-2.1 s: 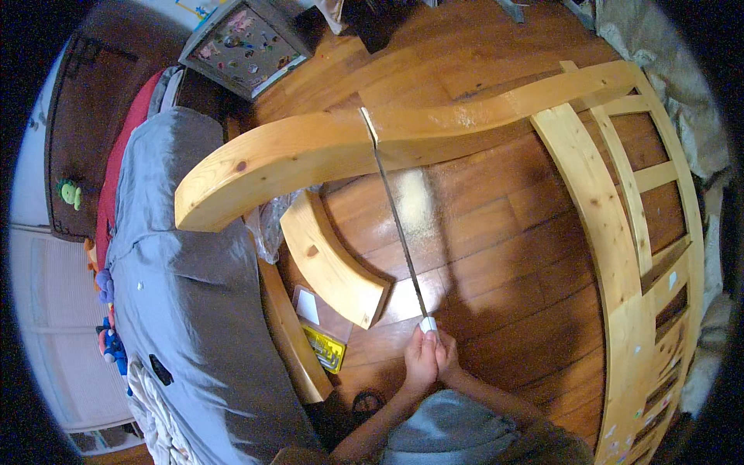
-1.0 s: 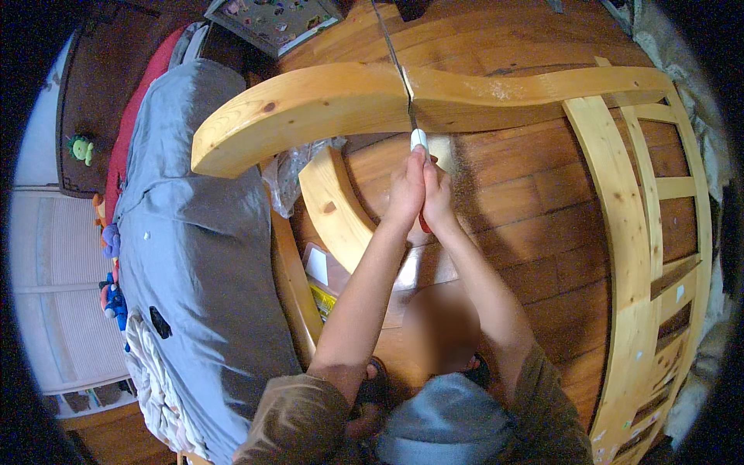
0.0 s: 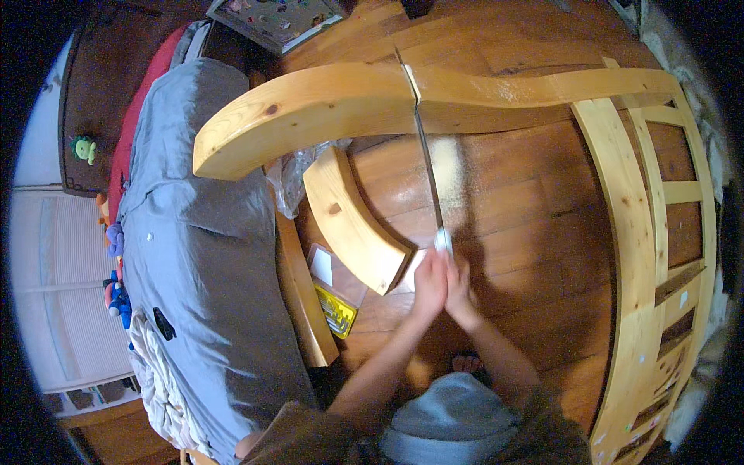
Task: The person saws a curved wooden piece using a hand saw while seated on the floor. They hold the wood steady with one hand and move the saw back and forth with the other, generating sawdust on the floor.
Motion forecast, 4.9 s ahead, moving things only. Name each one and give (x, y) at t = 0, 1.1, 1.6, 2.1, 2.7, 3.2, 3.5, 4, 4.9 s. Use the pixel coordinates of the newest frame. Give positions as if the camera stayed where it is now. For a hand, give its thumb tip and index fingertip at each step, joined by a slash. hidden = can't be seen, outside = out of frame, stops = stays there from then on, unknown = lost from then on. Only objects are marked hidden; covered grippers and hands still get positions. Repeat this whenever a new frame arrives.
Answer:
hand saw with red and white handle: (434, 192) (430, 152) (441, 242) (417, 106) (417, 93) (446, 258) (428, 126) (443, 205) (411, 115)
left hand: (443, 250)/(448, 256) (430, 210)/(439, 219) (444, 290)/(453, 292) (422, 161)/(442, 175) (417, 161)/(436, 173) (447, 308)/(454, 303) (433, 181)/(445, 192) (453, 264)/(460, 264) (421, 176)/(440, 191)
right hand: (441, 260)/(435, 252) (435, 220)/(425, 221) (444, 303)/(442, 289) (435, 170)/(420, 172) (430, 168)/(417, 174) (450, 316)/(448, 303) (437, 194)/(430, 197) (464, 269)/(457, 264) (434, 184)/(423, 190)

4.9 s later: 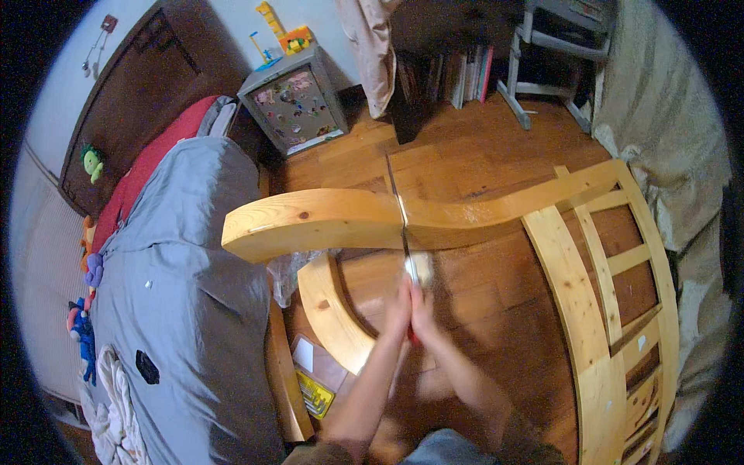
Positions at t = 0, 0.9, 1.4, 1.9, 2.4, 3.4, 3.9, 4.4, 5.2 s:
hand saw with red and white handle: (405, 235) (417, 225) (411, 303) (410, 310) (406, 225) (413, 308) (410, 215) (422, 310) (423, 318)
left hand: (409, 283)/(422, 296) (413, 266)/(428, 276) (412, 347)/(420, 354) (413, 361)/(419, 367) (402, 266)/(421, 278) (418, 354)/(426, 360) (404, 258)/(421, 274) (424, 355)/(431, 365) (422, 362)/(429, 367)
right hand: (418, 289)/(409, 294) (421, 274)/(411, 284) (414, 356)/(417, 347) (419, 367)/(419, 359) (415, 275)/(404, 282) (423, 363)/(420, 356) (416, 264)/(407, 273) (430, 363)/(420, 362) (427, 371)/(419, 371)

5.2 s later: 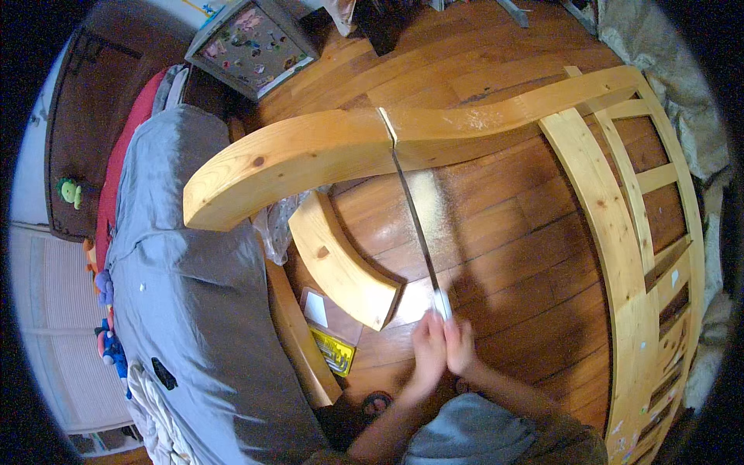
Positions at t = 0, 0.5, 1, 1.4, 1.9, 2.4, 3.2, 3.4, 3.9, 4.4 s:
hand saw with red and white handle: (427, 251) (439, 269) (397, 146) (427, 259) (429, 239) (396, 141) (400, 149) (419, 228) (390, 139) (427, 248)
left hand: (434, 308)/(443, 312) (441, 329)/(451, 332) (406, 202)/(425, 219) (435, 312)/(444, 316) (430, 294)/(438, 301) (400, 190)/(425, 206) (405, 206)/(423, 219) (435, 289)/(443, 290) (402, 186)/(425, 207) (438, 301)/(445, 306)
right hand: (441, 315)/(432, 314) (452, 333)/(441, 333) (421, 209)/(409, 224) (442, 322)/(436, 318) (439, 306)/(431, 301) (417, 198)/(406, 212) (419, 212)/(404, 224) (439, 295)/(432, 293) (415, 197)/(401, 208) (441, 309)/(428, 310)

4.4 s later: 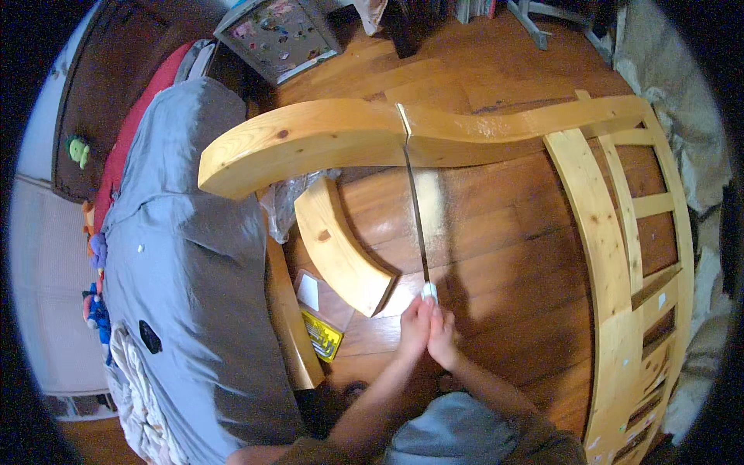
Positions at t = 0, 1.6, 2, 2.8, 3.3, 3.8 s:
hand saw with red and white handle: (422, 242) (426, 225) (414, 154) (405, 159) (400, 178) (421, 260)
left hand: (428, 293)/(434, 299) (426, 276)/(432, 281) (420, 207)/(432, 224) (411, 213)/(423, 228) (411, 237)/(420, 245) (424, 313)/(431, 318)
right hand: (430, 301)/(417, 301) (429, 281)/(426, 280) (430, 214)/(415, 220) (421, 219)/(407, 225) (419, 241)/(407, 245) (424, 322)/(419, 320)

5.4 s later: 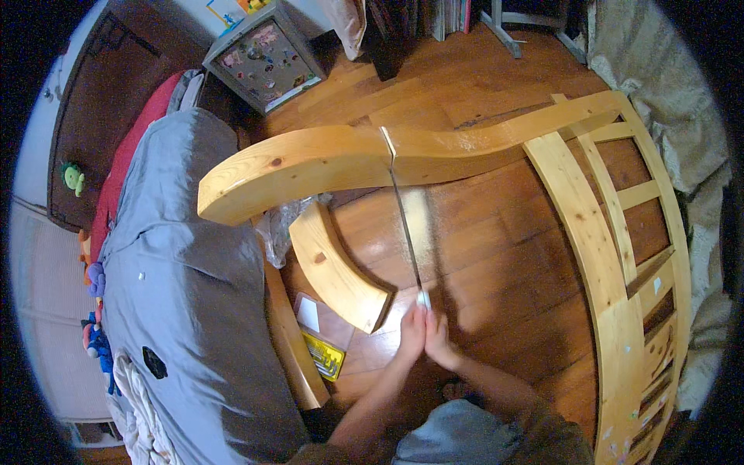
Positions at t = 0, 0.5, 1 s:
hand saw with red and white handle: (413, 255) (414, 248) (388, 169)
left hand: (419, 301)/(427, 305) (421, 301)/(427, 304) (395, 215)/(402, 233)
right hand: (441, 313)/(421, 309) (426, 306)/(418, 305) (407, 216)/(393, 232)

